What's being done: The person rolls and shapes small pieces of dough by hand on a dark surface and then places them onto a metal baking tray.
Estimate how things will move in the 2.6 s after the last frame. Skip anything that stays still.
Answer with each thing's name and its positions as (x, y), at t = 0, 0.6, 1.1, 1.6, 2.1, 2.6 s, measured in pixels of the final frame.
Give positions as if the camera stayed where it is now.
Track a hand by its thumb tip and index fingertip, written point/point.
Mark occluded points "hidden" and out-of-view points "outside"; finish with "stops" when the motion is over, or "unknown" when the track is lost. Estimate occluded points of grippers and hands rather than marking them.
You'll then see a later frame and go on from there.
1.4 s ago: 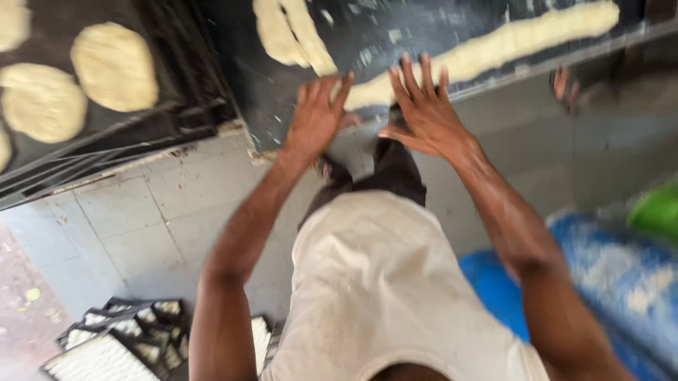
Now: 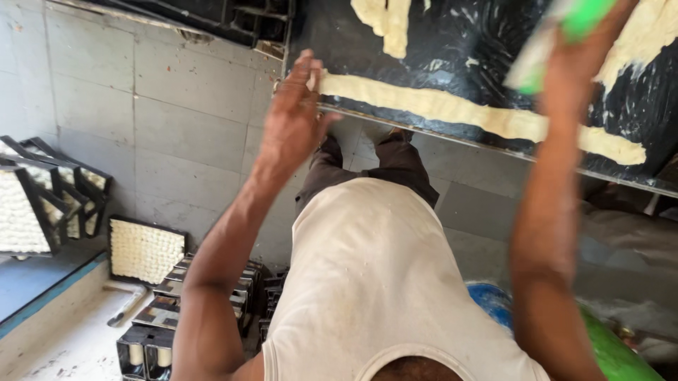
green-handled dough scraper: hidden (382, 24) (477, 45) (558, 59) (616, 75) (650, 89)
small dough piece: hidden hidden (341, 67) (393, 90) (432, 90) (450, 85)
left hand: (347, 115)/(321, 60) (327, 86)/(324, 58) (339, 85)/(343, 59) (396, 95)/(401, 76) (436, 94)/(440, 69) (451, 90)/(455, 74)

